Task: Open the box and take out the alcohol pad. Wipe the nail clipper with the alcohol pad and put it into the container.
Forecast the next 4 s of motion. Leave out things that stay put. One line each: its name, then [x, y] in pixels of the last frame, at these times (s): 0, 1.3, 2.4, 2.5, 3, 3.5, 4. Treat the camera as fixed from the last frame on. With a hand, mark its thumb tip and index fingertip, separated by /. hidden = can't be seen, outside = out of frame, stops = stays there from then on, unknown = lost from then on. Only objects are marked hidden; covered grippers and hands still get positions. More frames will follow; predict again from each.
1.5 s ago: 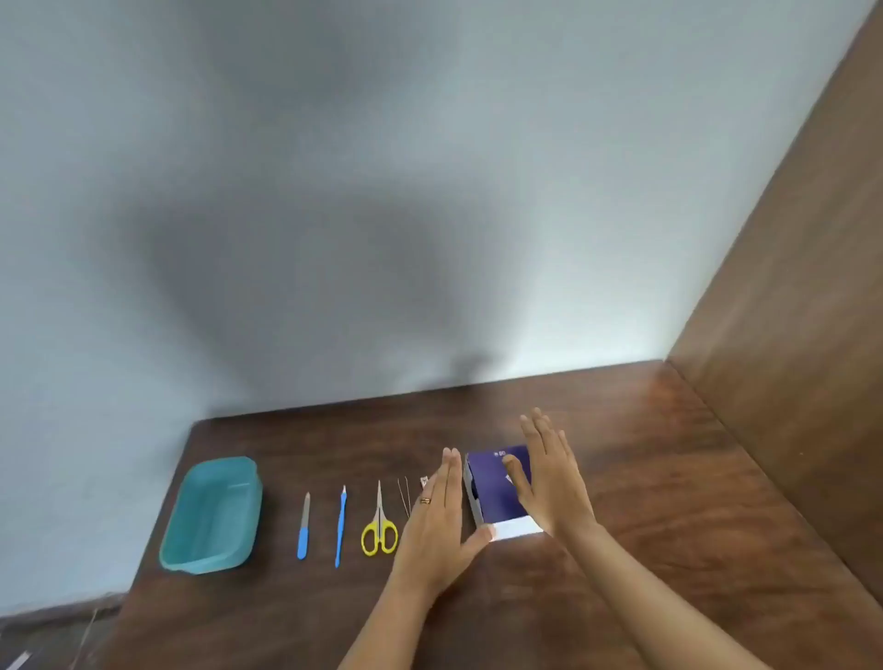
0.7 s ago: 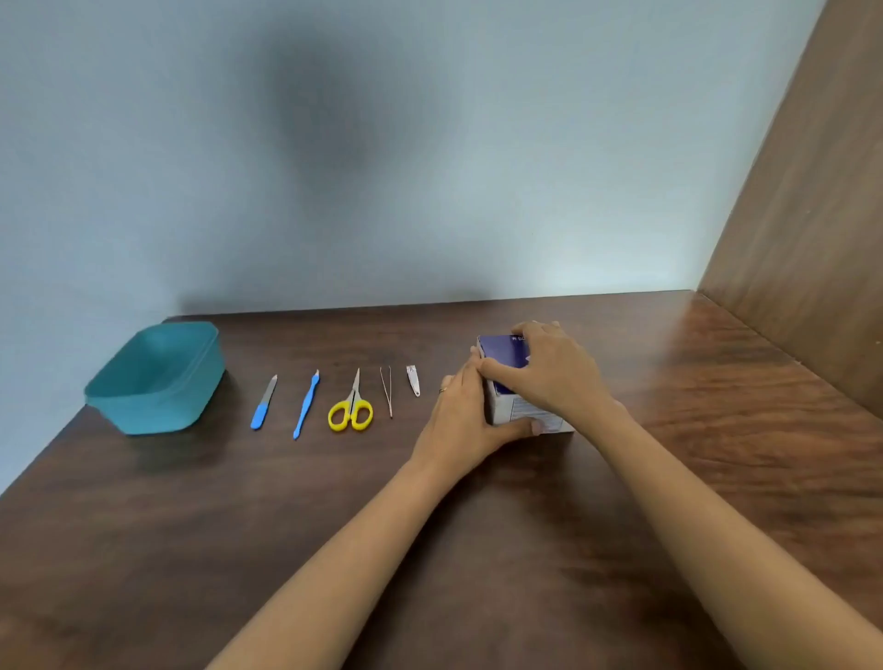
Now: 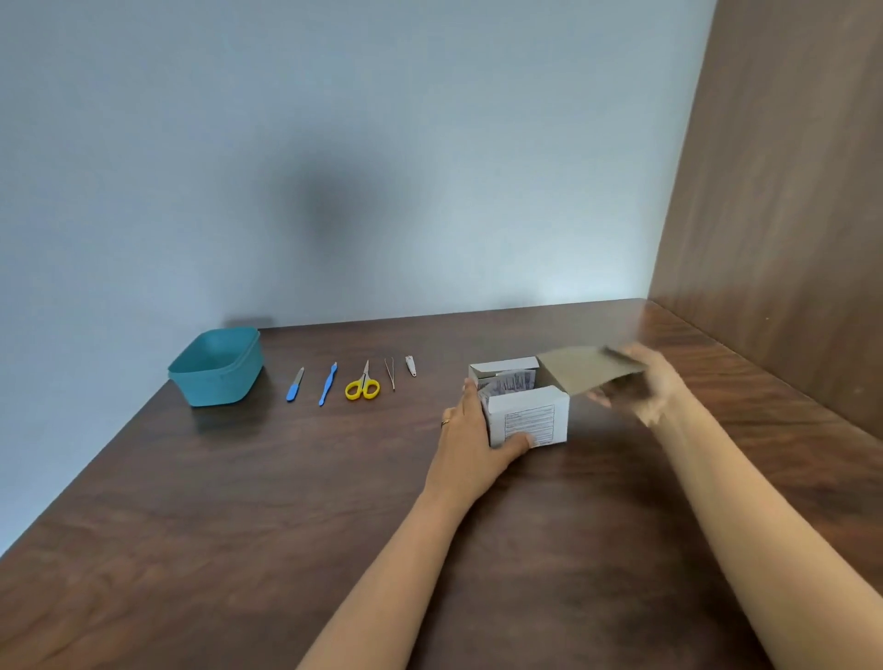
white and purple cardboard box: [521, 405] [531, 397] [546, 391] [566, 384] stops
printed alcohol pad packet: hidden hidden [502, 316] [479, 327] [471, 370] [459, 369] [463, 370]
left hand: [531, 434]/[470, 374] [512, 409]/[486, 364] [525, 405]/[516, 392] [498, 384]/[506, 397] [460, 363]/[473, 363] [454, 366]/[454, 364] [460, 372]/[462, 365]
right hand: [610, 356]/[602, 351] [508, 379]/[501, 377] [518, 307]/[514, 310] [492, 324]/[489, 326] [467, 372]/[473, 371] [467, 376]/[471, 364] [471, 378]/[470, 371]

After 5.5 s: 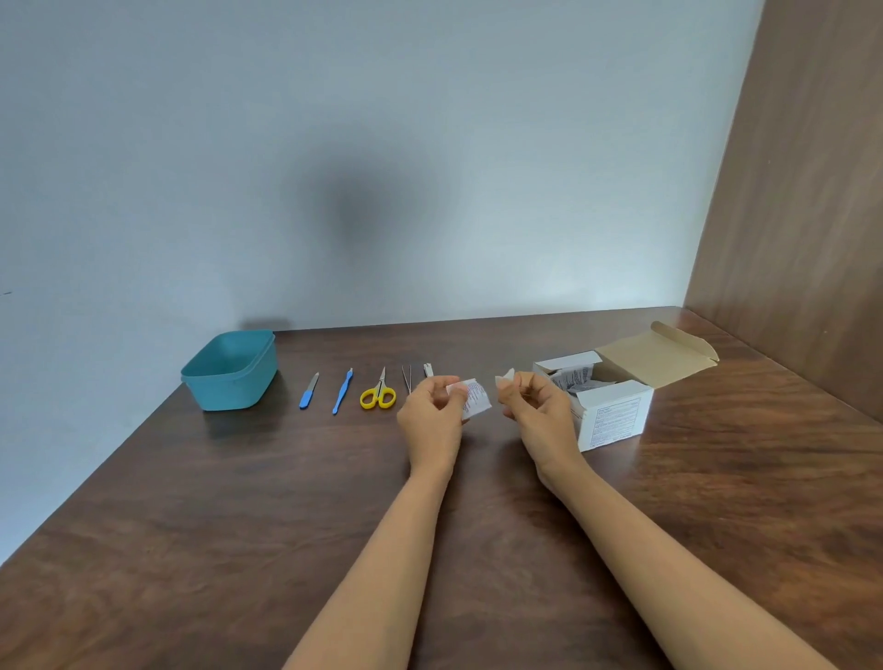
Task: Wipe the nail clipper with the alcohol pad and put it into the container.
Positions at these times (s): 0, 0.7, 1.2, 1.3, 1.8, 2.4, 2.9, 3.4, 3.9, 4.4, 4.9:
small white alcohol pad: [506, 376] [503, 386] [493, 391] [488, 395] [478, 396] [455, 408] [476, 393] [470, 395] [463, 408] [461, 417] [459, 418]
silver nail clipper: [428, 370] hidden hidden hidden [433, 387] [435, 404] [448, 410] [454, 412] [455, 417] stops
left hand: [460, 384]/[460, 381] [436, 359]/[428, 361] [423, 367]/[429, 357] [426, 365]/[425, 358] [435, 390]/[440, 388] [443, 410]/[446, 408] [456, 422]/[449, 416] [461, 429]/[451, 429] [462, 434]/[453, 434] stops
right hand: [498, 381]/[504, 393] [493, 391]/[507, 389] [484, 396]/[492, 396] [477, 399]/[483, 400] [470, 404]/[478, 400] [452, 425]/[457, 413] [467, 403]/[473, 396] [463, 402]/[464, 399] [453, 415]/[457, 410] [451, 420]/[458, 426] [451, 422]/[454, 423]

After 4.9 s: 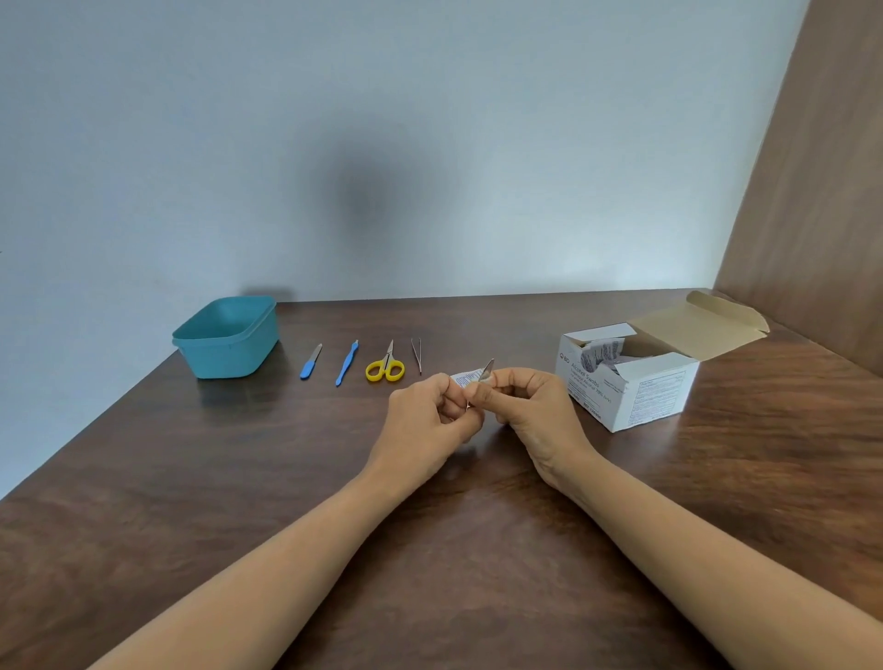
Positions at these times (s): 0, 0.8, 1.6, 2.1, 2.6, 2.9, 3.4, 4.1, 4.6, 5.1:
small white alcohol pad: [476, 388] [482, 386] [485, 379] [497, 370] [500, 364] [492, 365] [479, 387] [481, 394] [495, 368] [488, 369]
left hand: [478, 407]/[466, 411] [481, 409]/[473, 410] [484, 412]/[477, 413] [486, 414]/[480, 413] [485, 417]/[479, 419] [486, 414]/[479, 417] [478, 410]/[478, 413] [490, 420]/[489, 410] [480, 400]/[489, 401] [471, 398]/[477, 402]
right hand: [467, 391]/[470, 393] [471, 386]/[477, 402] [474, 378]/[479, 404] [481, 370]/[482, 386] [486, 370]/[487, 371] [494, 359]/[487, 369] [470, 391]/[475, 387] [469, 387]/[481, 391] [490, 366]/[485, 374] [479, 385]/[479, 370]

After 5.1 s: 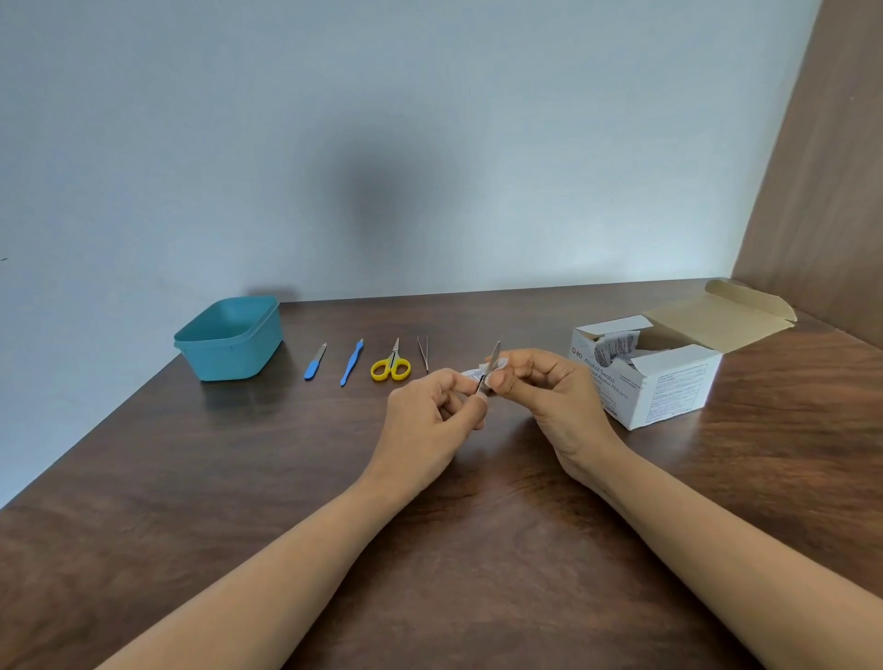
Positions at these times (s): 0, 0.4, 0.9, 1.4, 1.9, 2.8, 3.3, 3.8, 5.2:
small white alcohol pad: [497, 365] [494, 368] [497, 374] [502, 364] [517, 347] [494, 361] [493, 360] [495, 368] [497, 361]
silver nail clipper: [486, 380] [484, 386] [491, 389] [505, 402] [512, 402] [479, 368] [480, 369] [481, 371] [489, 372]
left hand: [480, 395]/[486, 400] [484, 400]/[485, 406] [487, 400]/[492, 410] [491, 413]/[504, 418] [500, 411]/[509, 412] [476, 379]/[481, 378] [480, 380]/[484, 385] [480, 379]/[487, 384] [487, 388]/[490, 394]
right hand: [487, 382]/[488, 366] [483, 383]/[483, 379] [491, 372]/[484, 384] [495, 363]/[488, 379] [510, 344]/[502, 350] [492, 372]/[489, 356] [487, 375]/[486, 359] [489, 375]/[492, 365] [492, 370]/[484, 360]

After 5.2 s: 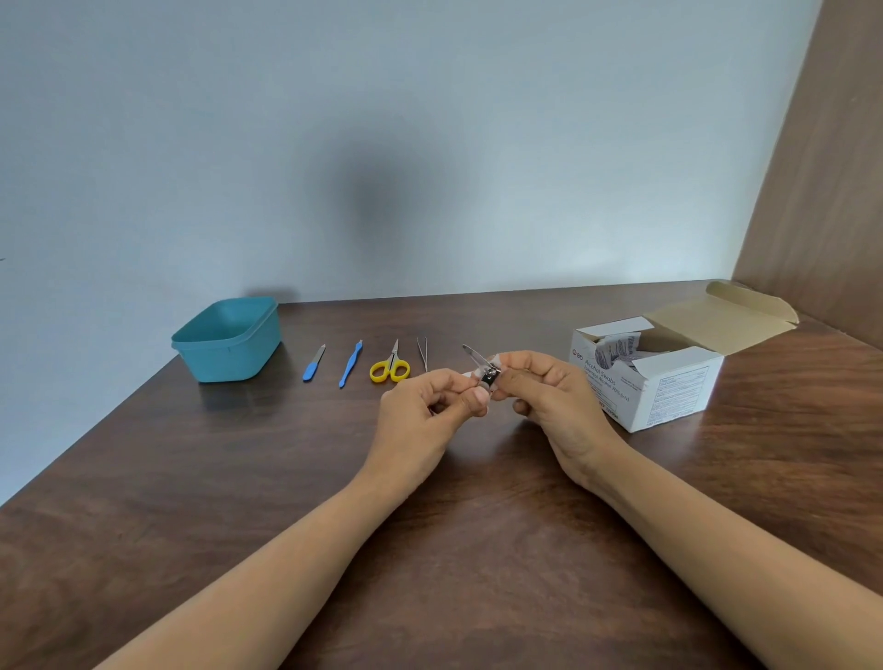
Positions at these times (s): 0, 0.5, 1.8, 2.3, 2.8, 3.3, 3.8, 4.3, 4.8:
small white alcohol pad: [497, 363] [494, 360] [486, 363] [499, 368] [491, 364] [473, 382] [486, 381] [486, 398] [474, 381]
silver nail clipper: [488, 374] [484, 368] [483, 371] [482, 373] [481, 373] [483, 367] [489, 363] [464, 369] [451, 361]
left hand: [487, 391]/[490, 396] [487, 392]/[496, 396] [494, 397]/[469, 373] [495, 399]/[471, 374] [494, 401]/[471, 375] [499, 398]/[470, 372] [478, 377]/[486, 367] [470, 376]/[479, 360] [454, 364]/[461, 351]
right hand: [492, 373]/[484, 362] [488, 379]/[486, 363] [484, 377]/[474, 358] [483, 379]/[483, 363] [484, 376]/[481, 367] [481, 371]/[471, 385] [492, 358]/[481, 395] [480, 371]/[478, 401] [479, 376]/[475, 358]

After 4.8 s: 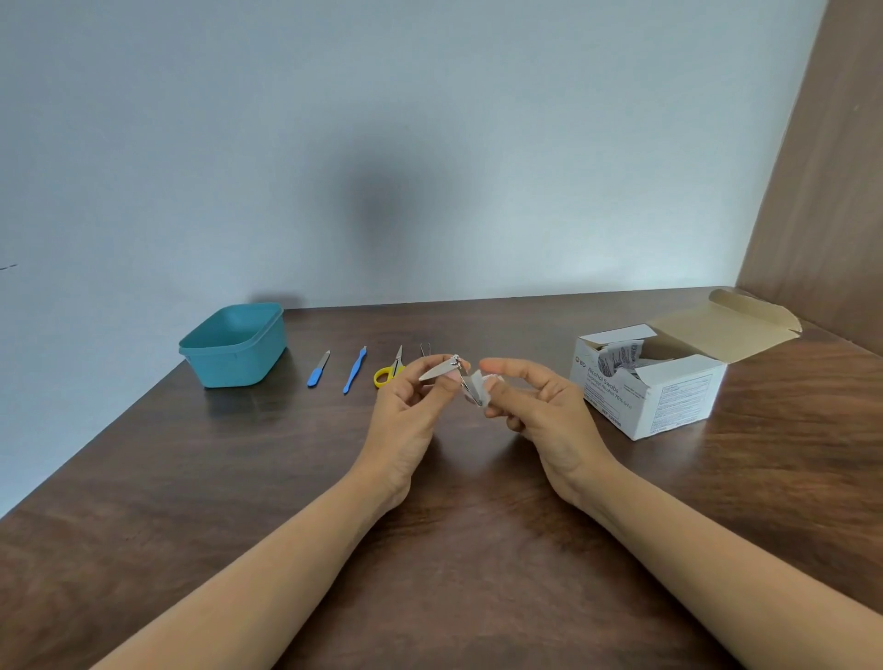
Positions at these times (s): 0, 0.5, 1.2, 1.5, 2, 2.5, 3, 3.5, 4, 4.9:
silver nail clipper: [454, 369] [471, 381] [468, 380] [465, 381] [477, 388] [479, 388] [476, 388] [464, 378] [466, 381] [469, 364]
left hand: [458, 372]/[464, 359] [480, 383]/[487, 370] [470, 382]/[481, 370] [467, 382]/[481, 376] [482, 382]/[487, 375] [486, 383]/[492, 376] [485, 386]/[492, 380] [466, 376]/[477, 372] [466, 382]/[478, 375] [469, 374]/[486, 387]
right hand: [482, 383]/[478, 366] [482, 388]/[520, 382] [482, 390]/[515, 387] [477, 390]/[513, 389] [490, 378]/[515, 390] [490, 378]/[516, 387] [490, 378]/[520, 387] [475, 390]/[511, 385] [484, 383]/[512, 389] [487, 383]/[523, 382]

